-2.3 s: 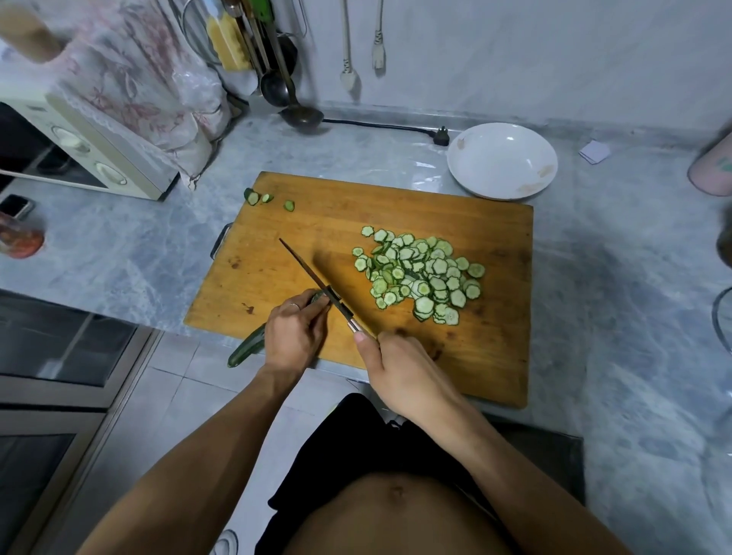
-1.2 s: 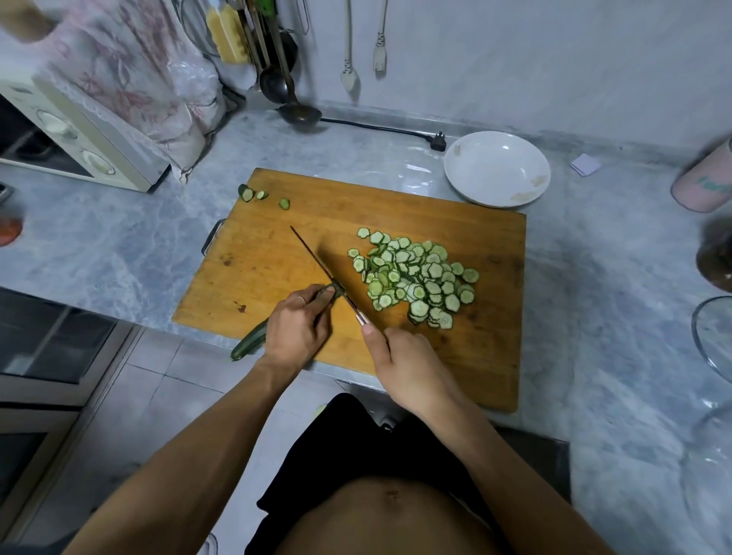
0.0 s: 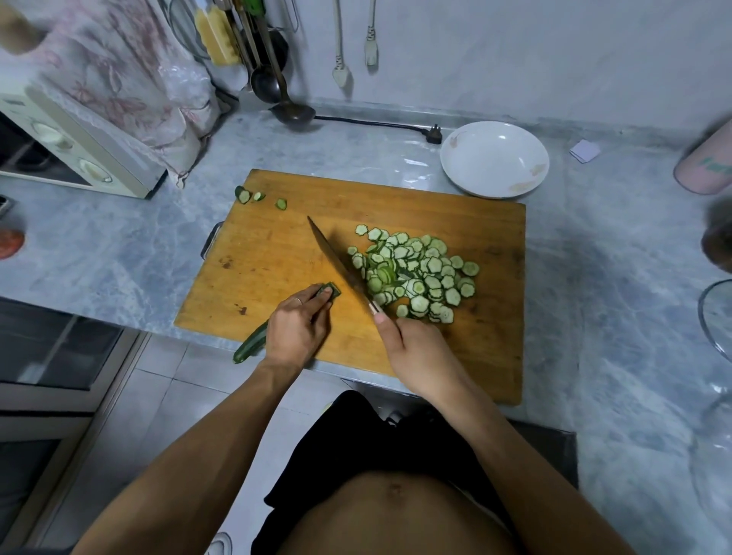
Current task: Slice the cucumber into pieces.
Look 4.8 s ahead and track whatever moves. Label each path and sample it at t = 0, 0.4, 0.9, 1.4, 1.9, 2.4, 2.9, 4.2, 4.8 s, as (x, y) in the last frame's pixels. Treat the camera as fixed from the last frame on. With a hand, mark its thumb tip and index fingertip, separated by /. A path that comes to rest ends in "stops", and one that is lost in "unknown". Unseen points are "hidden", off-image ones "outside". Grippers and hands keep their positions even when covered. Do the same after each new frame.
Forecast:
cleaver knife: (343, 268) (327, 283) (325, 278) (351, 261) (317, 283) (314, 275) (340, 266) (345, 267) (320, 279)
right hand: (376, 312)/(392, 352) (364, 327)/(384, 363) (356, 316)/(369, 348) (378, 305)/(394, 345) (352, 324)/(371, 355) (346, 311)/(362, 341) (373, 308)/(391, 348) (375, 309)/(391, 349) (357, 317)/(371, 352)

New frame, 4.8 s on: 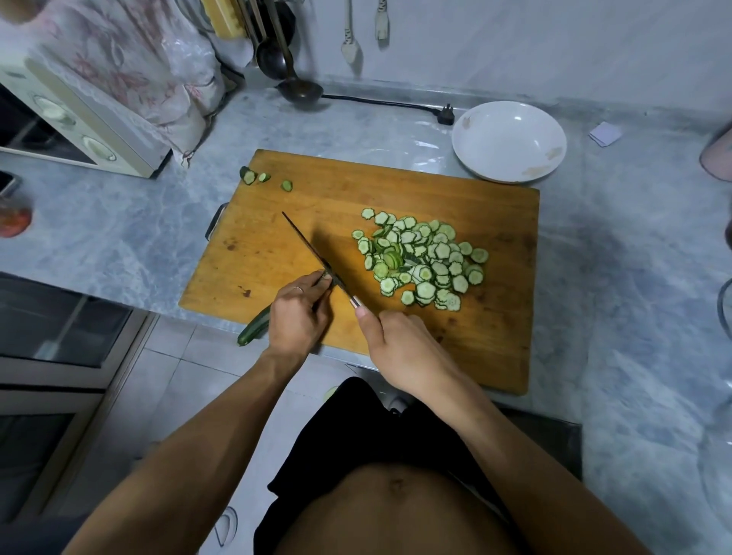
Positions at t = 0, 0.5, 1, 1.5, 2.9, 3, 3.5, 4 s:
cleaver knife: (324, 262) (346, 247) (324, 264) (320, 270) (372, 285) (373, 284) (383, 288) (384, 292)
long green cucumber: (280, 309) (280, 309) (281, 308) (277, 309) (245, 332) (245, 332) hidden hidden
left hand: (322, 296)/(329, 284) (320, 300)/(327, 281) (321, 298)/(325, 282) (321, 298)/(325, 286) (360, 272)/(354, 276) (368, 277)/(362, 277) (385, 267)/(375, 264) (377, 261)/(400, 266)
right hand: (361, 302)/(374, 338) (379, 289)/(392, 334) (363, 308)/(384, 347) (360, 315)/(375, 350) (391, 319)/(422, 321) (391, 323)/(422, 321) (404, 324)/(431, 316) (406, 327)/(435, 322)

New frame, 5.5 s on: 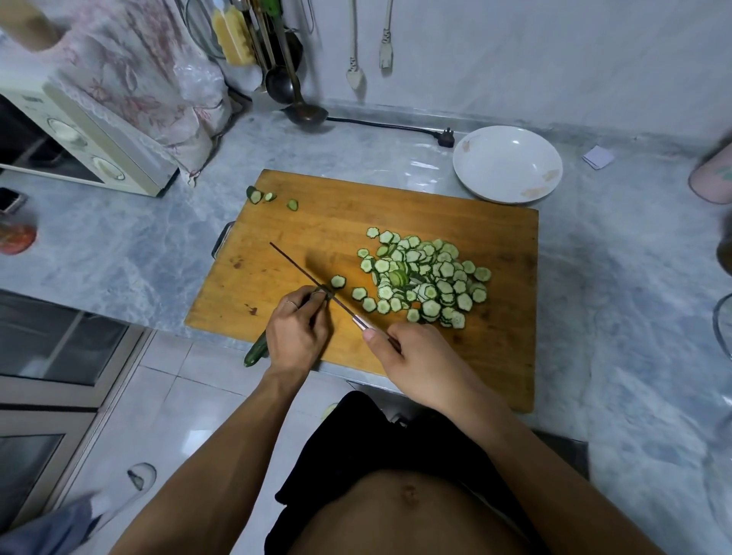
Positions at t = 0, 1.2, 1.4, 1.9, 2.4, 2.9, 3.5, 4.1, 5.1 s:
cleaver knife: (321, 287) (346, 263) (320, 275) (316, 281) (349, 258) (343, 268) (319, 285) (314, 276) (388, 296)
left hand: (320, 307)/(324, 296) (318, 311)/(322, 299) (318, 313)/(323, 300) (316, 315)/(324, 304) (315, 315)/(322, 295) (317, 314)/(322, 298) (319, 313)/(321, 300) (317, 314)/(322, 300) (372, 257)/(378, 248)
right hand: (367, 327)/(400, 357) (381, 302)/(400, 337) (366, 315)/(388, 347) (354, 314)/(378, 349) (382, 294)/(392, 334) (381, 308)/(403, 343) (362, 322)/(388, 358) (351, 316)/(374, 347) (416, 333)/(443, 327)

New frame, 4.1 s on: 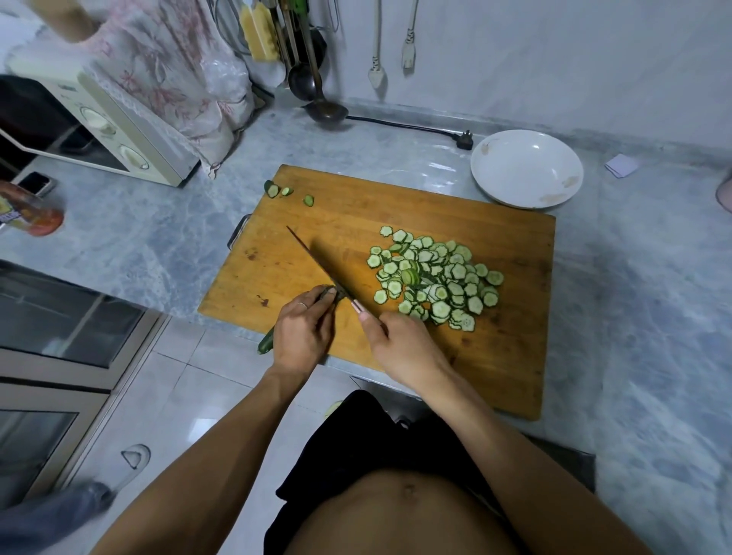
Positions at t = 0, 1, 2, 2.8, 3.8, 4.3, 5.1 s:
cleaver knife: (326, 270) (398, 294) (337, 273) (307, 280) (308, 271) (329, 268) (305, 275)
long green cucumber: (294, 320) (284, 322) (282, 305) (280, 313) stops
left hand: (327, 308)/(332, 295) (384, 255)/(391, 246) (309, 308)/(320, 289) (317, 310)/(325, 301) (315, 311)/(325, 301) (316, 308)/(325, 298) (314, 311)/(324, 306)
right hand: (360, 311)/(381, 343) (424, 332)/(452, 328) (360, 307)/(372, 354) (335, 328)/(339, 380) (327, 313)/(330, 362) (351, 309)/(351, 363) (326, 322)/(330, 378)

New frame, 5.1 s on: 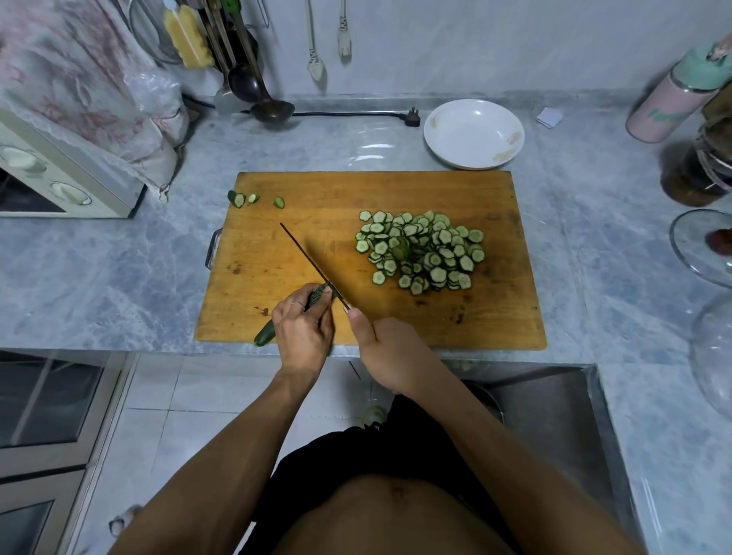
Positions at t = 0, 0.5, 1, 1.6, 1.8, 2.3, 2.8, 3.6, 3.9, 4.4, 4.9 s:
cleaver knife: (317, 268) (314, 265) (320, 272) (312, 268) (310, 266) (327, 266) (318, 263) (305, 262) (317, 260) (339, 266) (360, 279)
left hand: (320, 307)/(327, 300) (320, 306)/(326, 299) (321, 301)/(327, 294) (321, 302)/(325, 300) (320, 303)/(326, 297) (320, 302)/(327, 294) (320, 305)/(326, 295) (320, 304)/(326, 295) (319, 305)/(325, 295) (317, 280)/(320, 269) (363, 265)/(368, 260)
right hand: (349, 307)/(367, 359) (346, 303)/(358, 350) (358, 308)/(378, 357) (348, 305)/(368, 354) (345, 303)/(362, 353) (355, 286)/(370, 338) (356, 298)/(377, 348) (339, 295)/(355, 346) (348, 293)/(360, 345) (372, 297)/(404, 319) (382, 304)/(414, 296)

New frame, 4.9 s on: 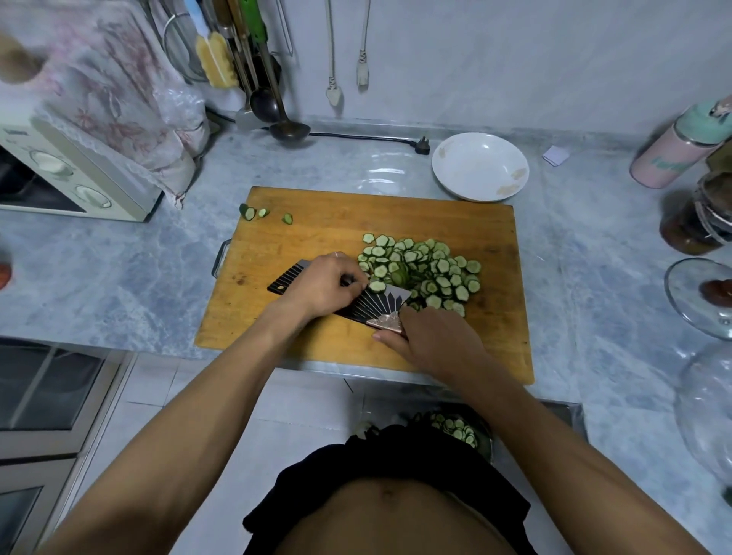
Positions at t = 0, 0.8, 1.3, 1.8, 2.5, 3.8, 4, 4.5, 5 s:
cleaver knife: (357, 303) (376, 301) (380, 304) (338, 272) (306, 293) (307, 287) (321, 288) (311, 296) (308, 287)
long green cucumber: hidden hidden (269, 336) (297, 324) (284, 330) stops
left hand: (361, 288)/(366, 284) (352, 277)/(367, 275) (365, 273)/(388, 257) (303, 325)/(305, 313) (310, 324)/(317, 311) stops
right hand: (375, 329)/(407, 323) (394, 332)/(424, 325) (397, 333)/(429, 327) (379, 314)/(408, 348) (342, 334)/(363, 378) (337, 324)/(344, 372) (351, 318)/(360, 370) (344, 335)/(358, 385) (338, 324)/(344, 373)

